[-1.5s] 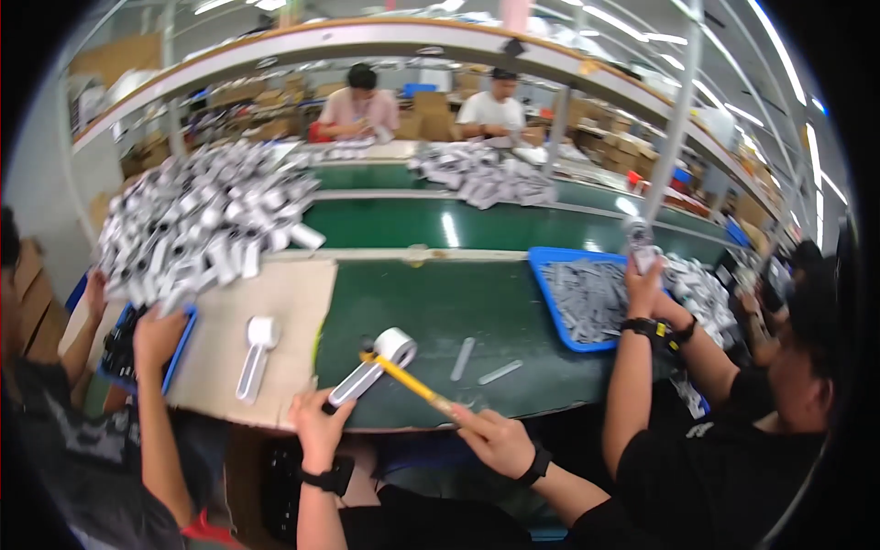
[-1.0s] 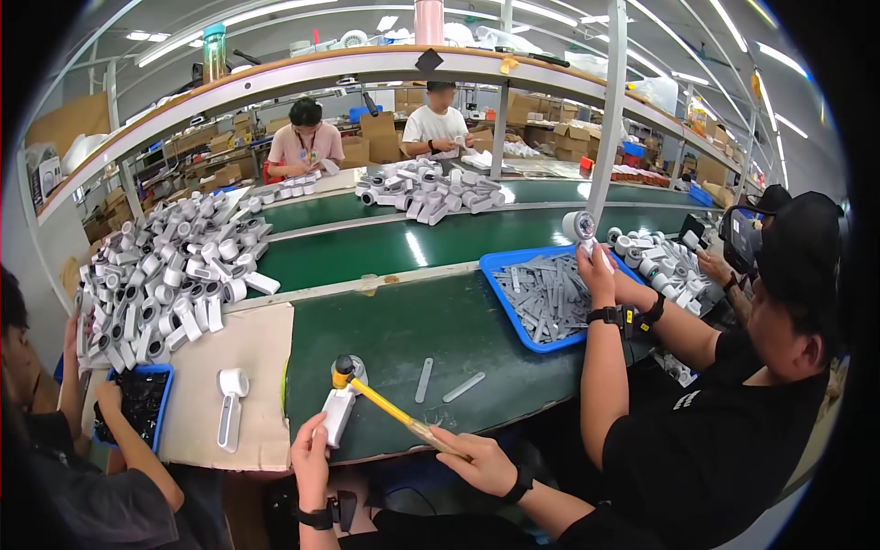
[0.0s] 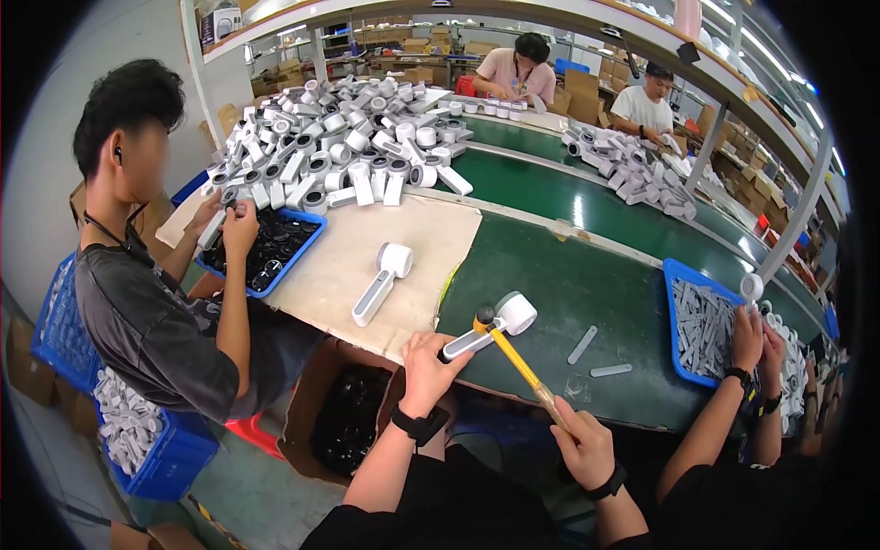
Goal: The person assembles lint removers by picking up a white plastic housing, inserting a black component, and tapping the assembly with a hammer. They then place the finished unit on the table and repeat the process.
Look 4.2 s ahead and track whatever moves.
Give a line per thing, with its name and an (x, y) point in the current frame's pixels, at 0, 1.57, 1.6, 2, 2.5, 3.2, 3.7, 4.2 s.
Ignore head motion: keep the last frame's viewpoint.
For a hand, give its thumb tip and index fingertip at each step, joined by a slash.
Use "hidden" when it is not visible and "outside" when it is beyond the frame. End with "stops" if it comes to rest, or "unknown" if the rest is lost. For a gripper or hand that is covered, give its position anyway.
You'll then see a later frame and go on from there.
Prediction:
yellow-handled mallet: (517, 362) (482, 387) (483, 386) (527, 364) (545, 379) (647, 389) (609, 377) (543, 356)
white lint remover housing: (490, 330) (494, 327) (495, 329) (486, 320) (374, 263) (364, 277) stops
white lint remover housing: (751, 294) (751, 294) (751, 294) (751, 294) (751, 294) (660, 305) (618, 294) (532, 342)
left hand: (470, 354)/(457, 342) (469, 353)/(454, 343) (469, 353)/(453, 344) (456, 340)/(445, 325) (389, 299)/(372, 281) (637, 365)/(634, 344) (537, 314)/(540, 299) (478, 352)/(471, 337)
right hand: (557, 433)/(560, 400) (534, 448)/(534, 418) (534, 448)/(532, 418) (554, 439)/(562, 407) (559, 451)/(575, 419) (625, 465)/(650, 439) (601, 457)/(620, 426) (568, 432)/(578, 398)

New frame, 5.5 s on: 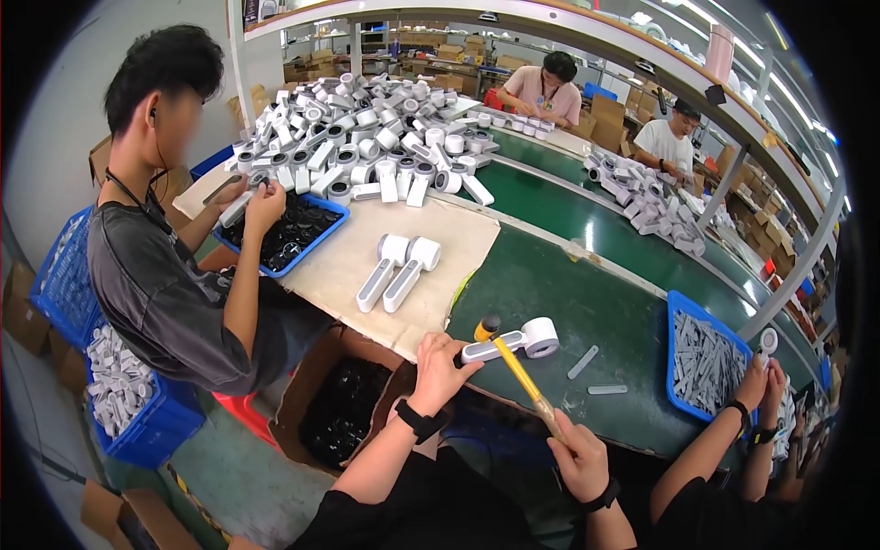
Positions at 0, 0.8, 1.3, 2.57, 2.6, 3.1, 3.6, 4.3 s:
yellow-handled mallet: (520, 373) (542, 372) (554, 365) (536, 370) (536, 369) (524, 377) (499, 389) (539, 366)
white lint remover housing: (512, 342) (508, 344) (513, 343) (499, 337) (497, 337) (501, 335) (494, 338) (498, 341)
right hand: (553, 445)/(559, 412) (563, 442)/(571, 412) (569, 438)/(578, 409) (561, 449)/(572, 416) (562, 448)/(574, 415) (554, 446)/(561, 415) (540, 453)/(543, 422) (558, 437)/(567, 406)

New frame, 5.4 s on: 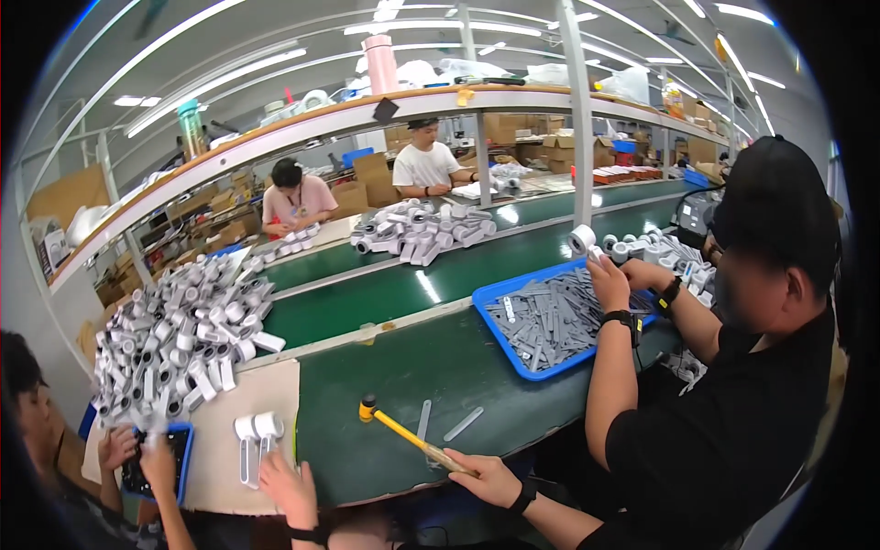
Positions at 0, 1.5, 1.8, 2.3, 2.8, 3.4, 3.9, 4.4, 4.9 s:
left hand: (305, 468)/(279, 451) (359, 460)/(350, 472) stops

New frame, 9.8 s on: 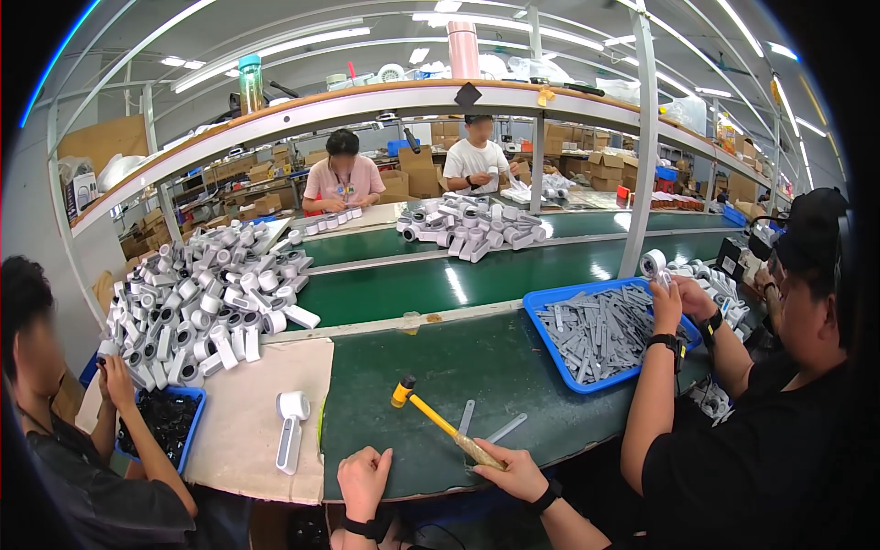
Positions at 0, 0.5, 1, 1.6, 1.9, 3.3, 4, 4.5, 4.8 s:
yellow-handled mallet: (437, 418) hidden hidden hidden (437, 418) (436, 418) (518, 423) (524, 430) (494, 441)
white lint remover housing: (657, 269) (657, 269) (657, 269) (657, 269) (657, 269) (657, 269) (657, 269) (499, 351) (442, 406)

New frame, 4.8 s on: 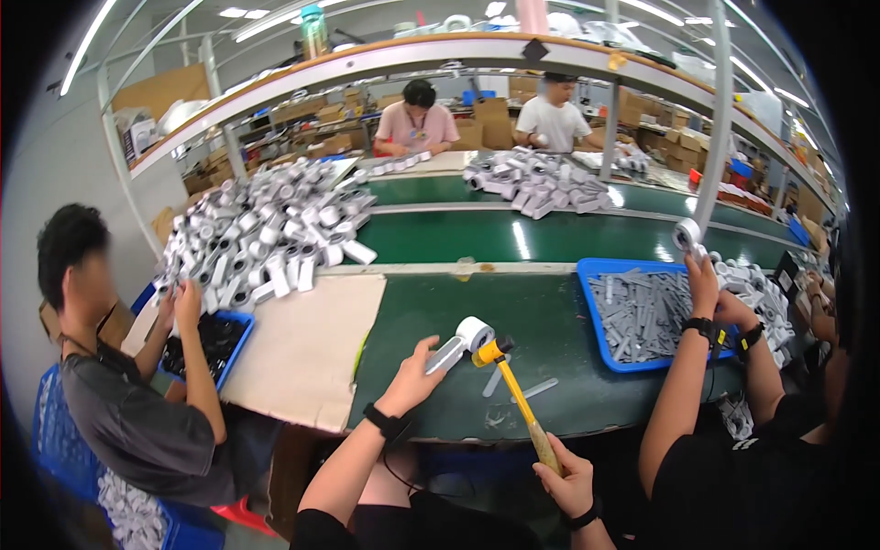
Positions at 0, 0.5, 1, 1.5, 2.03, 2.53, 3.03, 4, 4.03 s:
yellow-handled mallet: (520, 400) (462, 401) (456, 406) (448, 408) (430, 422) (428, 412) (430, 421) (467, 397) (468, 399)
white lint remover housing: (458, 346) (405, 388) (404, 390) (395, 397) stops
left hand: (444, 370)/(437, 340) (410, 403)/(399, 394) (413, 402)/(402, 395) (404, 410)/(389, 399) stops
right hand: (535, 469)/(546, 433) (502, 457)/(500, 426) (506, 458)/(497, 428) (497, 459)/(486, 428) (491, 465)/(480, 437) (483, 469)/(470, 441) (489, 468)/(473, 443) (513, 453)/(505, 424) (513, 452)/(506, 423)

